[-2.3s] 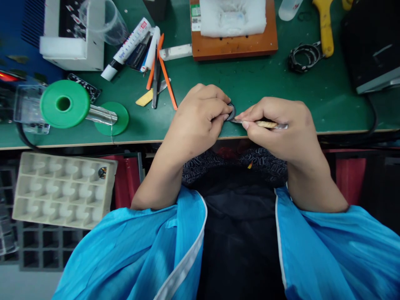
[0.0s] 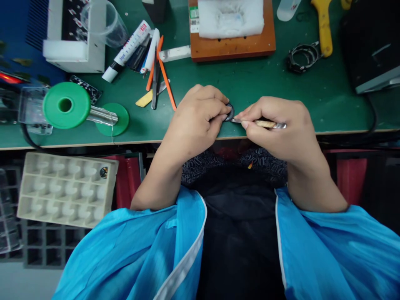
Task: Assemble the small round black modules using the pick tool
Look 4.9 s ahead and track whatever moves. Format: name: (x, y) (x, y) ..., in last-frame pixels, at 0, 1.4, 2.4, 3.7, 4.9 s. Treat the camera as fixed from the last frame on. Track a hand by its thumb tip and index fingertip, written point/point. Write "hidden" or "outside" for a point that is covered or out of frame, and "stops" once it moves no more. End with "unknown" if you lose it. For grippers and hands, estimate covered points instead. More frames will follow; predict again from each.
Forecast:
small round black module: (229, 112) (223, 114) (234, 24) (227, 35) (224, 25)
wooden-handled metal pick tool: (260, 123) (283, 97) (277, 26) (257, 26) (269, 3)
left hand: (222, 112)/(232, 120) (224, 115)/(224, 109) (241, 25)/(240, 8) (230, 44)/(218, 44) (231, 22)/(212, 23)
right hand: (244, 127)/(248, 133) (263, 89)/(250, 96) (243, 42)/(246, 43) (235, 44)/(246, 36) (241, 26)/(247, 22)

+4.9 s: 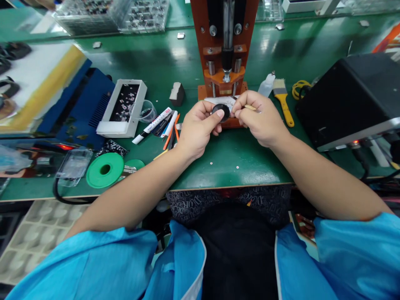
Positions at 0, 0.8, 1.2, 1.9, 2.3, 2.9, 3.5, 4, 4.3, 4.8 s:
wooden-handled metal pick tool: (248, 106) hidden hidden hidden hidden (247, 108) (245, 115) (247, 107) stops
left hand: (225, 110)/(213, 112) (235, 113)/(220, 115) (236, 117)/(222, 117) (234, 115)/(220, 117) (235, 115)/(219, 116) (233, 112)/(216, 116) (224, 119)/(220, 121) (231, 108)/(214, 113) (236, 112)/(219, 113) (233, 109)/(218, 113)

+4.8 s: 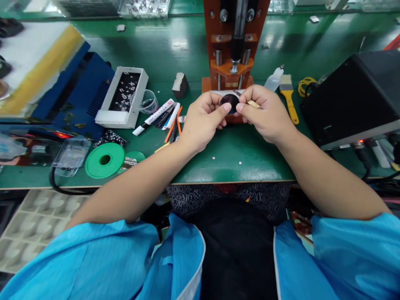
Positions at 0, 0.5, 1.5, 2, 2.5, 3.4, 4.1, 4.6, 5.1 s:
small round black module: (229, 103) (232, 108) (237, 152) (237, 153) (236, 153) (236, 153) (234, 152) (229, 151) (224, 151)
wooden-handled metal pick tool: (252, 103) (256, 96) (266, 167) (264, 168) (265, 169) (263, 165) (259, 160) (256, 158) (256, 158)
left hand: (239, 102)/(223, 107) (236, 110)/(228, 107) (233, 159)/(236, 148) (232, 162)/(233, 150) (233, 162)/(233, 150) (233, 161)/(233, 150) (235, 154)/(232, 149) unknown
right hand: (234, 107)/(242, 107) (235, 98)/(243, 92) (254, 166)/(253, 167) (254, 169)/(254, 173) (254, 168)/(254, 173) (253, 165)/(252, 170) (252, 158)/(248, 164) (248, 158)/(256, 163) (248, 159)/(255, 162)

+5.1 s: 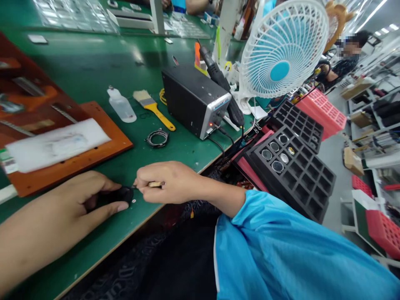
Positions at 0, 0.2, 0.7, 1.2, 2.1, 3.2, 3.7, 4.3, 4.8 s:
small round black module: (123, 196) (125, 196) (125, 195) (130, 193) stops
wooden-handled metal pick tool: (151, 184) (152, 184) (155, 184) (161, 183) (160, 182) (161, 185) (159, 185) (161, 190) (162, 190)
left hand: (119, 195)/(115, 193) (122, 196)/(123, 190) (125, 194)/(127, 191) (132, 201)/(130, 192) (130, 201)/(132, 192) (128, 200)/(135, 189) stops
right hand: (144, 192)/(150, 191) (145, 193)/(151, 191) (149, 195)/(152, 192) (152, 190)/(155, 194) (153, 189)/(155, 193) (154, 191)/(157, 197) (155, 190)/(155, 198) (154, 191)/(156, 201) (155, 193)/(155, 203)

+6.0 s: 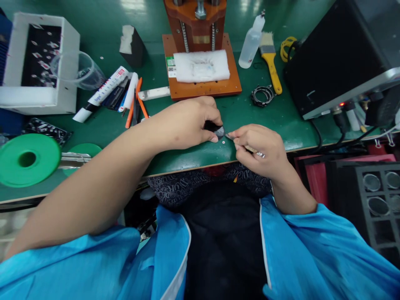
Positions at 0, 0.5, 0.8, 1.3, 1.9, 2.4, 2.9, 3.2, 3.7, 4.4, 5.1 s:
wooden-handled metal pick tool: (247, 147) (247, 143) (248, 141) (249, 139) (245, 136) stops
right hand: (237, 146)/(235, 153) (238, 142)/(237, 152) (239, 140)/(239, 149) (238, 139)/(239, 146) (237, 136)/(239, 144) stops

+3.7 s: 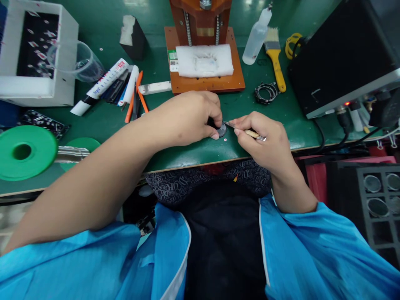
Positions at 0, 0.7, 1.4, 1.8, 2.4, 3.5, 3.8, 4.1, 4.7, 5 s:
small round black module: (219, 128) (220, 129) (219, 129) (219, 129) (220, 128) (228, 117) stops
wooden-handled metal pick tool: (248, 132) (249, 132) (249, 132) (249, 132) (250, 131) (254, 117) (254, 116) (253, 117) (250, 118) (247, 122)
left hand: (216, 133)/(217, 132) (214, 133)/(217, 132) (214, 132)/(218, 132) (213, 133)/(217, 132) (213, 133)/(217, 132) (224, 122)/(224, 118) (224, 123)/(225, 124) stops
right hand: (238, 133)/(239, 140) (240, 133)/(240, 140) (240, 133)/(240, 140) (239, 133)/(238, 139) (241, 131)/(239, 137) (237, 115)/(231, 116) (238, 118)/(232, 119) (237, 121)/(234, 122) (239, 122)/(234, 124) (238, 122)/(238, 126)

